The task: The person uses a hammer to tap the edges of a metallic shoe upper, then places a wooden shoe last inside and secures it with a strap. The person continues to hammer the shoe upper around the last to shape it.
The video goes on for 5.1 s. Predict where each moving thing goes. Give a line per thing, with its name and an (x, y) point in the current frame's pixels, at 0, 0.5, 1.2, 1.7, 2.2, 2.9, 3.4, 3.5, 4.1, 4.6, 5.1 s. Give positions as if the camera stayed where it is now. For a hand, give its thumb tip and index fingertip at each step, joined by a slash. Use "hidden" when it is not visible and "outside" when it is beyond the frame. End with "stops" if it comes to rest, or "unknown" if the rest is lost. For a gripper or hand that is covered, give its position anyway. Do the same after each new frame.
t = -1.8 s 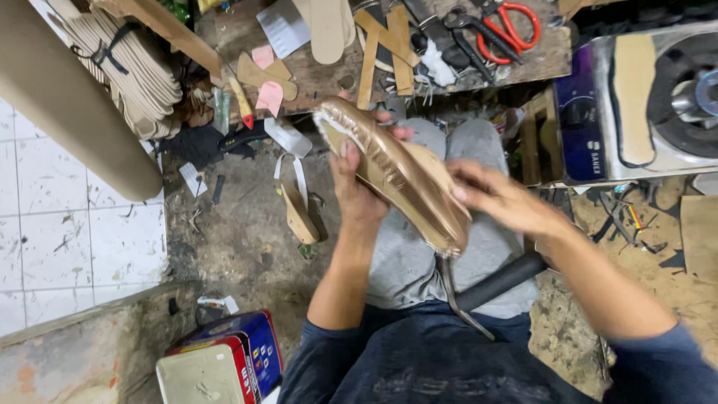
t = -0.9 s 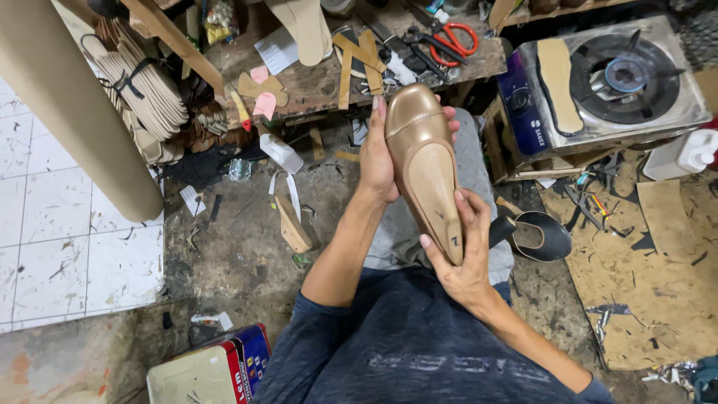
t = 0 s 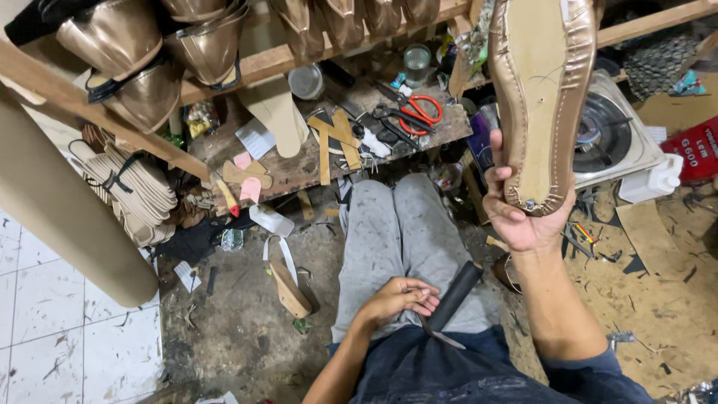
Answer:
metallic bronze shoe on a last: (541, 99) (446, 164) (406, 219) (409, 216) (417, 215) (419, 209) (417, 206) (420, 214) (420, 217) (426, 220) (428, 215)
tan cardboard strip: (324, 157) (324, 157) (324, 145) (351, 152) (524, 119) (594, 125) (596, 128) (598, 125) (589, 130) (415, 175) (506, 141)
left hand: (426, 292)/(437, 292) (405, 246)/(400, 214) (334, 153)/(323, 150) (353, 163)/(351, 158) (391, 233)/(389, 225) (380, 222)/(367, 207) (373, 215)/(366, 202) (379, 228)/(370, 212) (380, 235)/(370, 217) (426, 204)/(423, 187) (412, 234)/(403, 207)
right hand: (573, 161)/(517, 128) (467, 214)/(457, 179) (402, 241)/(397, 211) (411, 201)/(412, 175) (533, 146)/(537, 144) (593, 137)/(590, 133) (596, 142)/(596, 140) (597, 139)/(597, 135) (588, 144)/(584, 142) (456, 216)/(459, 213) (557, 147)/(561, 144)

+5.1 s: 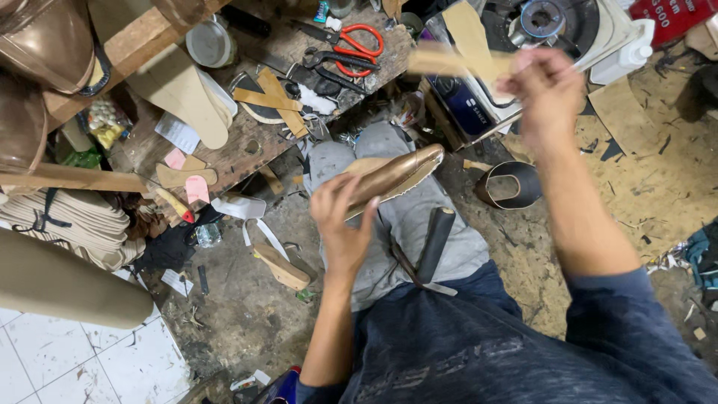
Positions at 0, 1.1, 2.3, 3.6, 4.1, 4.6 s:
metallic bronze shoe on a last: (390, 178) (371, 157) (370, 150) stops
black-handled cobbler's hammer: (433, 249) (433, 249) (434, 185) (456, 169) (372, 181) (392, 211)
tan cardboard strip: (460, 64) (401, 105) (354, 169) stops
left hand: (378, 204)/(360, 178) (314, 175)/(312, 163) (332, 167)/(313, 159) (324, 167)/(316, 155) (301, 171)/(315, 158) (308, 164)/(315, 154)
right hand: (518, 59)/(522, 54) (454, 103)/(452, 99) (420, 215)/(420, 188) (431, 179)/(436, 180) (374, 207)/(378, 196) (395, 229)/(397, 213)

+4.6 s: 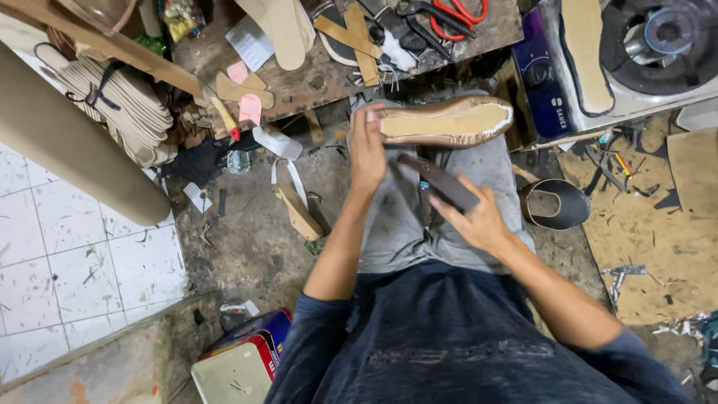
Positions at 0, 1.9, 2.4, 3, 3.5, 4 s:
black-handled cobbler's hammer: (443, 186) (483, 254) stops
wooden shoe last: (300, 214) (300, 214) (300, 214) (300, 214) (289, 203) (301, 208)
left hand: (374, 113)/(383, 105) (397, 167)/(392, 147) (398, 165)/(391, 147) (370, 159)/(363, 145) (310, 196)/(282, 199) (307, 190)/(280, 193)

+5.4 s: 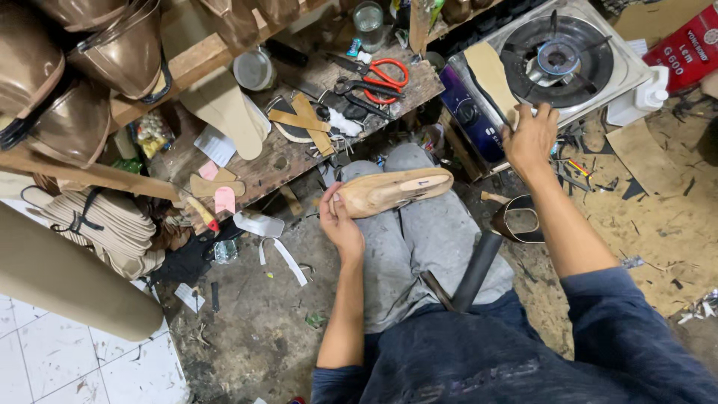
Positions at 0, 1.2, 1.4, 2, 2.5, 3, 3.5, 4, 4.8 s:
wooden shoe last: (393, 191) (390, 185) (390, 185) (386, 192) (387, 183) (349, 165) (351, 165) (355, 167) (376, 174)
black and tan insole: (494, 85) (414, 114) (327, 215) (330, 214) (338, 148) hidden hidden hidden (337, 108)
left hand: (336, 197)/(337, 186) (309, 249)/(302, 233) (326, 228)/(307, 199) (302, 218)/(319, 188) (350, 180)/(359, 156) (309, 142)/(361, 121) (305, 140)/(358, 118) (315, 144)/(362, 123) (327, 162)/(368, 122)
right hand: (502, 126)/(514, 107) (452, 178)/(444, 168) (401, 227)/(393, 222) (416, 215)/(409, 186) (412, 220)/(413, 186) (412, 216)/(405, 174) (406, 214)/(406, 175) (413, 215)/(398, 188) (439, 235)/(411, 207)

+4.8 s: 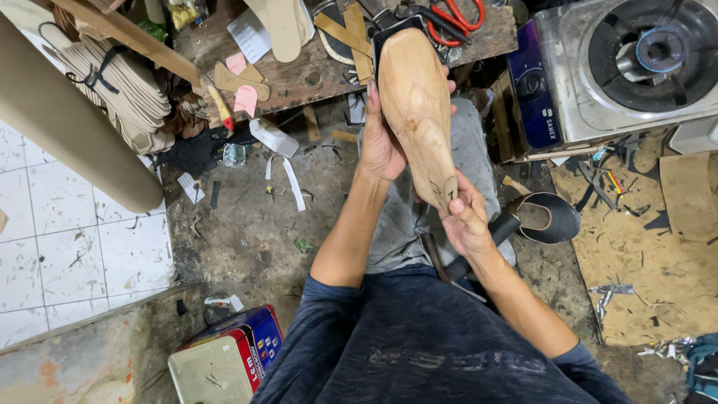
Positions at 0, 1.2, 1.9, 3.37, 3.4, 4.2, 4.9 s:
black-handled cobbler's hammer: (464, 263) (464, 263) (464, 263) (464, 263) (464, 263) (478, 188) (466, 147)
wooden shoe last: (418, 116) (441, 134) (410, 133) (404, 140) (406, 141) (428, 140) (430, 144)
black and tan insole: (395, 29) (442, 120) (415, 126) (413, 127) (415, 127) (428, 128) (427, 133)
left hand: (366, 88)/(424, 56) (440, 113)/(448, 68) (408, 131)/(406, 127) (410, 137)/(408, 126) (410, 136)/(409, 127) (419, 132)/(419, 124) (419, 136)/(418, 127)
right hand: (456, 203)/(436, 167) (459, 166)/(444, 127) (440, 52)/(430, 43) (417, 128)/(424, 124) (417, 128)/(425, 124) (469, 214)/(480, 183) (452, 174)/(472, 145)

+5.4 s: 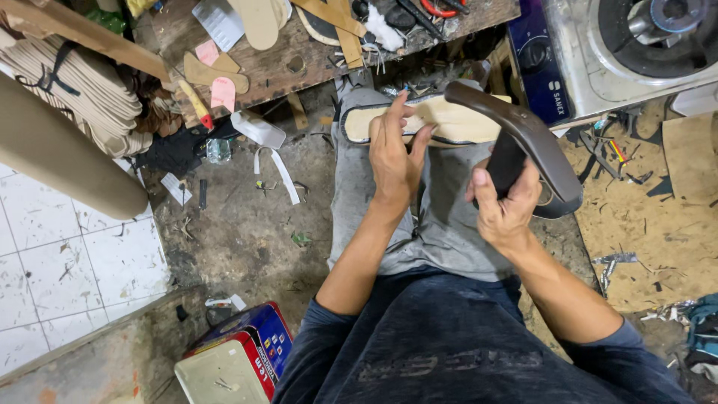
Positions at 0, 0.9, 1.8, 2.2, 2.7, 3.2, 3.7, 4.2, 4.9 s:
black-handled cobbler's hammer: (508, 151) (499, 184) (489, 263) stops
wooden shoe last: (443, 143) (441, 140) (386, 75) (399, 93) (414, 129) (396, 197) (394, 194) (397, 190) (415, 210)
black and tan insole: (429, 120) (429, 117) hidden hidden (385, 46) (380, 129) (376, 129) (379, 120) (398, 123)
red-handled scissors: (442, 7) (442, 7) (442, 7) (442, 7) (442, 7) outside outside (462, 27) (466, 197)
left hand: (430, 128)/(402, 93) (429, 147)/(422, 101) (349, 59)/(402, 40) (375, 109)/(420, 71) (404, 105)/(397, 83) (384, 154)/(388, 148) (379, 151)/(383, 153) (383, 142)/(387, 140) (406, 157)/(414, 139)
right hand: (476, 165)/(497, 135) (485, 204)/(490, 181) (485, 201)/(481, 204) (456, 207)/(452, 165) (434, 234)/(433, 173) (455, 9)/outside outside (466, 52)/(475, 29) (457, 200)/(471, 186)

